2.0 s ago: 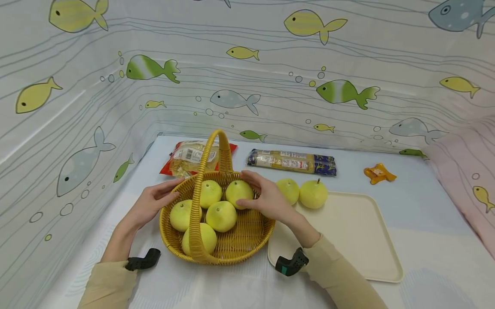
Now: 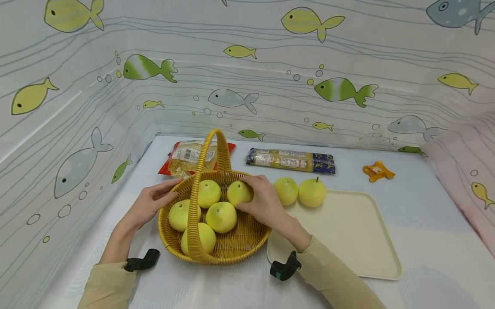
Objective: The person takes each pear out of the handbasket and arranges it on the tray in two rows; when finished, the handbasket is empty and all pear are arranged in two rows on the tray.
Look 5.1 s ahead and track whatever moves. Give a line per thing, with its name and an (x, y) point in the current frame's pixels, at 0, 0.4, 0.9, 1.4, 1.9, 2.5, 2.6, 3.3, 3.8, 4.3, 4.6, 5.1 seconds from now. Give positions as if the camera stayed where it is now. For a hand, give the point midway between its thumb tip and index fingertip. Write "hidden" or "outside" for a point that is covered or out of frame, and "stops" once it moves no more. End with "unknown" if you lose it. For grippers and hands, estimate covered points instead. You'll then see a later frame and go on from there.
yellow-green pear: (240, 195) (240, 194) (240, 193) (240, 193) (240, 192) (242, 190) (243, 189) (251, 184) (261, 177) (275, 170) (280, 167) (289, 163)
right hand: (233, 193) (233, 191) (232, 191) (233, 191) (233, 189) (234, 188) (235, 187) (244, 182) (254, 175) (268, 167) (275, 164) (285, 159)

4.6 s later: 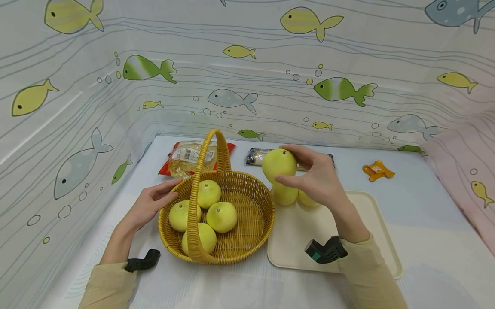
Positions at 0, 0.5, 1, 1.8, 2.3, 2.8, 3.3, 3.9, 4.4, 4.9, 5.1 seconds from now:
yellow-green pear: (279, 167) (288, 163) (309, 163) (335, 171) (345, 170) (350, 172) (348, 178) (345, 185) (341, 192) stops
right hand: (274, 163) (285, 159) (307, 159) (336, 168) (347, 166) (350, 168) (347, 173) (342, 181) (336, 189) (338, 192) (338, 193)

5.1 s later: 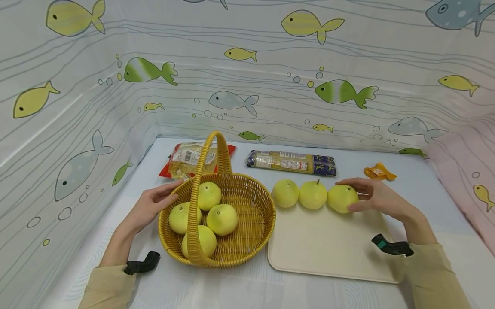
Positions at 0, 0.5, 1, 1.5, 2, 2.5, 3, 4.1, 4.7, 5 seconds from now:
right hand: (339, 196) (339, 195) (338, 195) (338, 195) (338, 194) (346, 177) (340, 178) (319, 183) (290, 187) (271, 194)

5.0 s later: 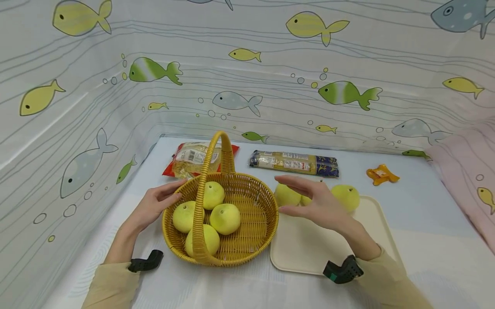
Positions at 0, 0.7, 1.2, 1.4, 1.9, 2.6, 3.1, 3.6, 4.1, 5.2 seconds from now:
right hand: (275, 194) (246, 206) (225, 213) (223, 214) (220, 214) (220, 217) (222, 219) (222, 220) (222, 222) (220, 228)

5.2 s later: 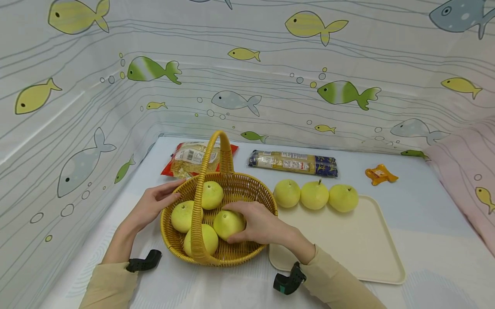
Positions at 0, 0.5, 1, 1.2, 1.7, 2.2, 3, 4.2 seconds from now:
yellow-green pear: (229, 224) (229, 224) (229, 225) (228, 223) (228, 220) (229, 217) (239, 209) (252, 198)
right hand: (219, 228) (219, 226) (219, 226) (219, 224) (220, 220) (221, 217) (231, 210) (246, 196)

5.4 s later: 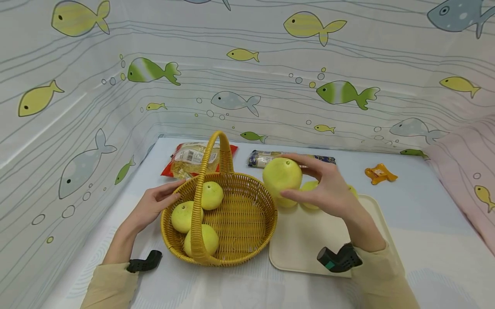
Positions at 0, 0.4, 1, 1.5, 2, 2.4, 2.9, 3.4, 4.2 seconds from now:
yellow-green pear: (282, 178) (292, 173) (323, 171) (341, 179) (358, 183) (368, 184) (375, 187) (375, 189) (373, 198)
right hand: (278, 175) (288, 172) (319, 169) (340, 176) (357, 179) (368, 180) (374, 182) (375, 184) (369, 194)

